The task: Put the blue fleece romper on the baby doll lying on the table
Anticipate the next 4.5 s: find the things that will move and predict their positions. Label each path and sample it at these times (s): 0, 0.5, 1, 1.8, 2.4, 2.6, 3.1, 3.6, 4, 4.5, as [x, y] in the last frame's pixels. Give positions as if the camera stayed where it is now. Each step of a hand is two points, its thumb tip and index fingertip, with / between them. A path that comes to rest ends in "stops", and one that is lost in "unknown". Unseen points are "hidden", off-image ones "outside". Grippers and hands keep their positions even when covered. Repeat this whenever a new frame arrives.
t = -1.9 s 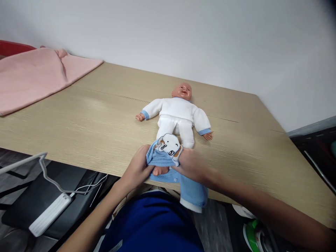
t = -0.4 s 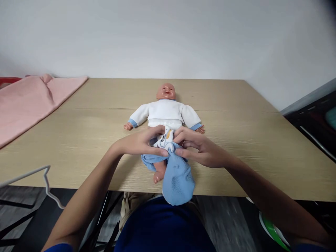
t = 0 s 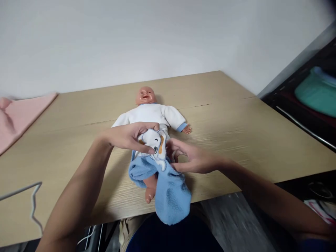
blue fleece romper: [160, 172] [161, 162] [160, 164] [161, 154] [162, 152] [161, 149] [165, 154] [172, 160] [176, 168] [175, 167]
left hand: [155, 156]/[154, 143] [157, 148]/[161, 139] [155, 157]/[163, 151] [158, 146]/[162, 149] [155, 162]/[167, 154] [157, 153]/[166, 150] [168, 154]/[170, 149] [170, 161]/[177, 150] [169, 168]/[180, 144] [169, 163]/[180, 145]
right hand: [168, 170]/[162, 155] [176, 159]/[175, 155] [175, 174]/[169, 157] [174, 147]/[176, 153] [174, 158]/[169, 153] [176, 148]/[167, 145] [167, 152]/[167, 136] [179, 155]/[181, 146] [184, 172]/[185, 162] [186, 170]/[186, 158]

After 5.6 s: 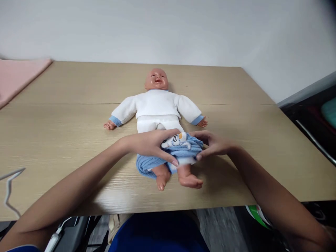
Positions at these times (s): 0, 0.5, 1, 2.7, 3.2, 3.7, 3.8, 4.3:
blue fleece romper: [173, 153] [168, 154] [166, 139] [169, 136] [168, 138] stops
baby doll: [158, 112] [158, 112] [158, 112] [166, 120] [166, 123] [165, 122] [165, 122] [164, 126]
left hand: [181, 167]/[182, 145] [148, 163]/[149, 160] [148, 130]/[149, 131] [141, 125]/[146, 123] [144, 123]/[149, 121] [133, 123]/[135, 127] [138, 120]/[135, 127] [149, 120]/[144, 122]
right hand: [195, 159]/[185, 147] [186, 139]/[185, 140] [174, 118]/[174, 119] unknown

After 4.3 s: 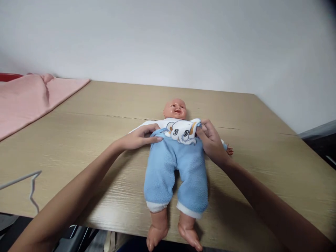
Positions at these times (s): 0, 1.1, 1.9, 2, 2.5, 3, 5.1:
blue fleece romper: [177, 160] [172, 152] [171, 153] [172, 151] [172, 153] [172, 153] [178, 156]
baby doll: [176, 146] [178, 140] [175, 139] [177, 139] [178, 144] [178, 143] [176, 141]
left hand: [163, 138]/[158, 139] [152, 131]/[152, 131] [155, 148]/[159, 147] [152, 145]/[154, 143] [149, 123]/[148, 126] [155, 131]/[154, 126] unknown
right hand: [193, 126]/[194, 129] [146, 129]/[141, 130] [166, 123]/[153, 119] [165, 129]/[156, 127] [161, 133]/[157, 134] [158, 131]/[152, 133] [167, 119]/[169, 120]

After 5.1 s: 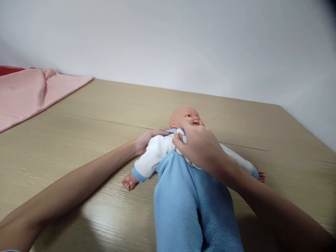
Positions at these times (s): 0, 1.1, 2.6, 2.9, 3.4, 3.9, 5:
blue fleece romper: [192, 190] [188, 192] [188, 194] [189, 194] [193, 198] [195, 196] [189, 193]
right hand: [178, 134]/[180, 135] [199, 151]/[201, 157] [237, 152]/[257, 147] [222, 164]/[236, 167] [221, 175]/[221, 166] [234, 155]/[224, 160] [215, 139]/[212, 142]

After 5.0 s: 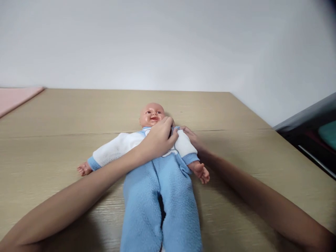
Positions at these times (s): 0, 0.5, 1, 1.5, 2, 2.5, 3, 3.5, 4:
blue fleece romper: [160, 183] [160, 183] [159, 184] [159, 182] [158, 185] [159, 182] [161, 180] [160, 176] [160, 176]
baby doll: [156, 155] [158, 156] [155, 155] [154, 154] [153, 153] [153, 153] [153, 152] [151, 152] [155, 149]
left hand: [176, 129]/[174, 132] [173, 129]/[175, 131] [165, 131]/[170, 130] [164, 130]/[166, 129] [145, 135]/[145, 133] [125, 170]/[127, 157] [124, 160]/[126, 155] [153, 134]/[157, 133] [195, 129]/[197, 120]

